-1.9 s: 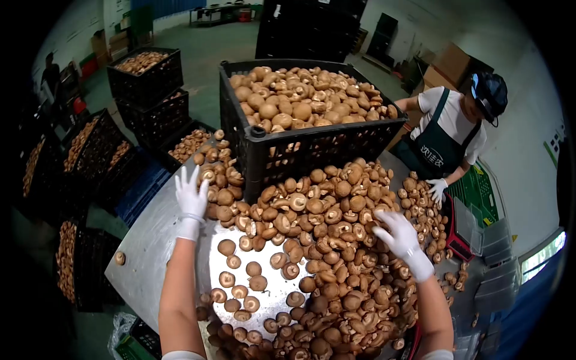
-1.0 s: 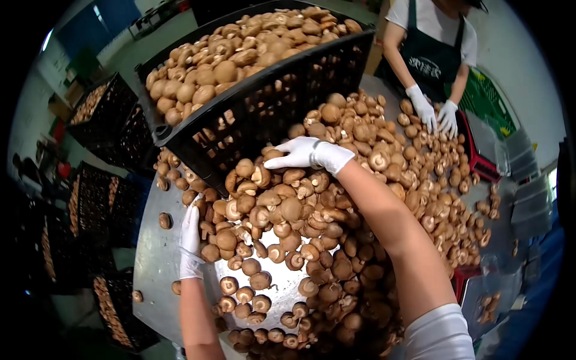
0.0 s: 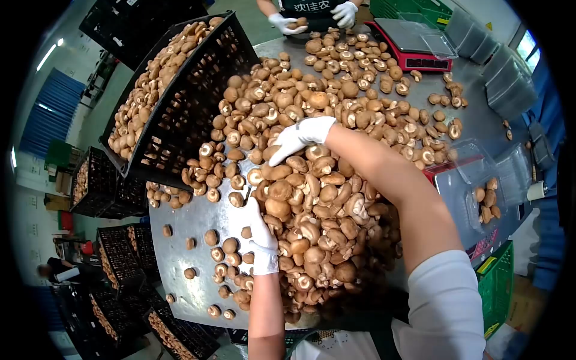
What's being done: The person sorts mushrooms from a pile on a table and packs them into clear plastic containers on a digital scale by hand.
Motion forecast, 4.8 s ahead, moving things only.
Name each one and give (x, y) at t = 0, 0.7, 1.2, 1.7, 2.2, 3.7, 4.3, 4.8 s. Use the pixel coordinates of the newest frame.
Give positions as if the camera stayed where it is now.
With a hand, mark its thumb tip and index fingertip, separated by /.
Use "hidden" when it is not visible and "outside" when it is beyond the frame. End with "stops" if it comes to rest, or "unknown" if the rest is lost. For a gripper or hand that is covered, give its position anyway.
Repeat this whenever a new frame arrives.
heap of brown mushrooms: (315, 198) (320, 187) (316, 172) stops
handful of brown mushrooms: hidden hidden (393, 222) (373, 224) (350, 226) (384, 239) (463, 239) (492, 212)
left hand: (251, 200)/(261, 190) (269, 228)/(254, 211) (274, 243)/(265, 231) (227, 259)/(237, 243) (317, 265)/(307, 250) (284, 258)/(267, 248) (392, 230)/(385, 225) (492, 218)/(489, 208)
right hand: (270, 166)/(276, 154) (362, 220)/(371, 197) (394, 214)/(384, 219) (313, 200)/(318, 191) (340, 247)/(336, 233) (392, 231)/(371, 222) (482, 237)/(473, 222) (511, 201)/(505, 192)

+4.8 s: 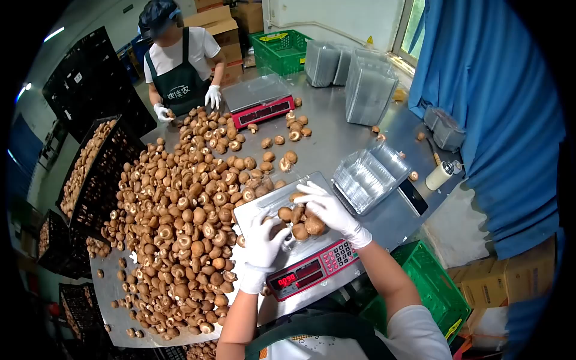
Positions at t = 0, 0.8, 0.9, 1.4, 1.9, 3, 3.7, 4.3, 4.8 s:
clear plastic clamshell container: (297, 219) (297, 219) (297, 219) (298, 217) (349, 224) (399, 263) stops
clear plastic clamshell container: hidden hidden hidden hidden (375, 176) (375, 176) (364, 175) (350, 185) (287, 232)
handful of brown mushrooms: (309, 225) (301, 224) (301, 224) (301, 224) (357, 229) (408, 261) hidden hidden hidden
left hand: (288, 231)/(279, 221) (253, 273)/(244, 265) (253, 269)/(245, 260) (270, 248)/(274, 239) (337, 266)/(335, 260) (351, 300)/(354, 296) outside outside outside
right hand: (307, 206)/(298, 201) (297, 223)/(298, 190) (314, 183)/(318, 161) (323, 199)/(328, 191) (394, 227)/(389, 225) (398, 248)/(397, 248) (364, 198)/(370, 199) (354, 191)/(349, 182) (269, 263)/(258, 246)

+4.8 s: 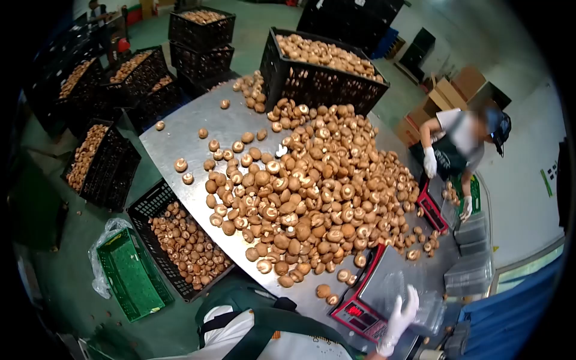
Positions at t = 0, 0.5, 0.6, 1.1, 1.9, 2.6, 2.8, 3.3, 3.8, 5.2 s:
handful of brown mushrooms: hidden hidden (314, 234) (294, 216) (283, 236) (396, 289) stops
left hand: (198, 319)/(198, 320) (179, 304)/(180, 308) (179, 306)/(180, 310) (245, 225)/(241, 223) (289, 226)/(300, 205) (250, 195)/(253, 184) (252, 156)/(253, 145) (237, 118)/(244, 123) (254, 131)/(252, 129) (188, 178)/(183, 168)
right hand: (396, 301)/(409, 289) (295, 229)/(300, 219) (309, 224)/(310, 220) (289, 209)/(297, 199) (292, 210)/(287, 205) (408, 277)/(417, 274) (366, 210)/(371, 202) (260, 162)/(260, 156) (307, 128)/(305, 128) (405, 266)/(415, 260)

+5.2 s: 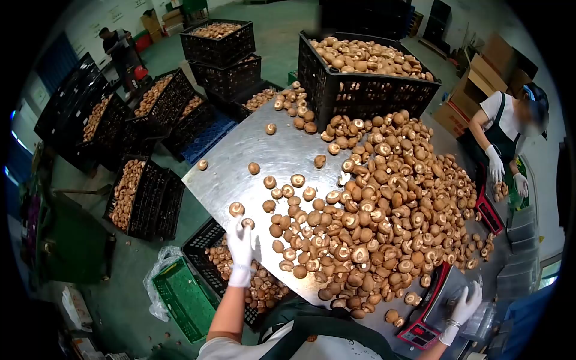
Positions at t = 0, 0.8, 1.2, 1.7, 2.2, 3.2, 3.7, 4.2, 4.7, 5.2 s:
handful of brown mushrooms: hidden hidden (358, 267) (355, 265) (353, 264) (333, 277) (344, 281) (361, 285) (394, 267) (422, 248)
left hand: (249, 228)/(241, 217) (270, 224)/(266, 207) (346, 236)/(344, 217) (329, 215)/(335, 207) (339, 250)/(341, 233) (296, 221)/(293, 209) (314, 210)/(312, 194) (358, 207)/(362, 193) (339, 222)/(342, 208) (366, 253)/(372, 239)
right hand: (467, 289)/(476, 283) (342, 279)/(343, 266) (362, 255)/(351, 257) (364, 219)/(362, 208) (351, 247)/(343, 237) (348, 262)/(322, 259) (352, 267)/(331, 265) (369, 273)/(351, 264) (415, 229)/(422, 211) (430, 244)/(424, 233)

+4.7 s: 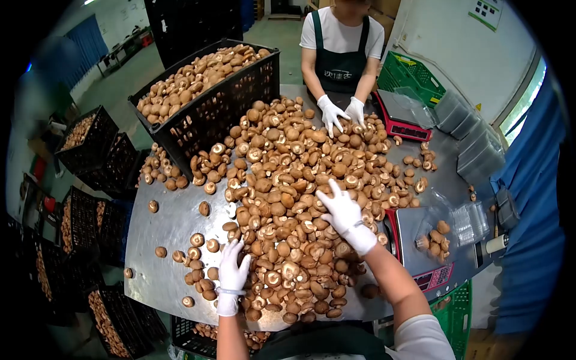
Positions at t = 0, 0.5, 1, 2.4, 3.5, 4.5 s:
handful of brown mushrooms: (322, 268) (341, 231) (386, 286) (442, 244) (442, 244) hidden
pair of brown mushrooms: hidden hidden hidden hidden (336, 267) (393, 260)
handful of brown mushrooms: hidden hidden hidden hidden (375, 228) (439, 237)
left hand: (247, 258)/(240, 244) (279, 279)/(275, 264) (377, 278)/(377, 254) (326, 298)/(327, 287) (328, 257)/(333, 243) (394, 251)/(394, 234)
right hand: (326, 213)/(320, 193) (346, 223)/(334, 214) (390, 266)/(377, 258) (353, 257)/(352, 242) (381, 214)/(377, 203) (461, 232)/(445, 223)

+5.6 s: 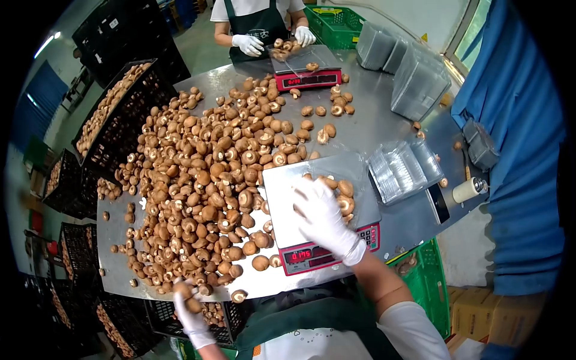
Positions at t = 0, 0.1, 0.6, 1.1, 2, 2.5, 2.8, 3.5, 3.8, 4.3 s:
clear plastic clamshell container: (331, 193) (331, 193) (331, 193) (326, 198) (347, 208) (415, 296) (415, 295) hidden hidden hidden
clear plastic clamshell container: (402, 171) (402, 171) (402, 171) (402, 171) (402, 171) (402, 171) (402, 171) (397, 169) (323, 204) (297, 212)
handful of brown mushrooms: (325, 197) (325, 197) (325, 197) (325, 197) (348, 203) (415, 295) hidden hidden hidden hidden
pair of brown mushrooms: (188, 298) (173, 309) hidden hidden hidden hidden hidden hidden hidden hidden
handful of brown mushrooms: (304, 205) (304, 206) (326, 208) (326, 208) (347, 218) (414, 300) hidden hidden hidden hidden
brown mushroom: hidden hidden hidden (287, 234) (324, 241) (347, 245) (331, 254) (276, 267) (253, 272) (227, 275)
left hand: (179, 292)/(182, 279) (171, 309)/(166, 304) (218, 244)/(216, 232) (290, 213)/(289, 198) (322, 240)/(318, 238) (343, 231)/(355, 226) (321, 241)/(335, 247) (237, 283)/(239, 277) (234, 264)/(228, 251) (217, 261)/(225, 250)
right hand: (297, 210)/(290, 193) (300, 204)/(295, 187) (344, 203)/(352, 189) (375, 187)/(374, 174) (384, 231)/(380, 230) (434, 298)/(431, 301) (442, 238)/(446, 231) (425, 166)/(423, 176) (351, 234)/(354, 226) (280, 270)/(276, 255)

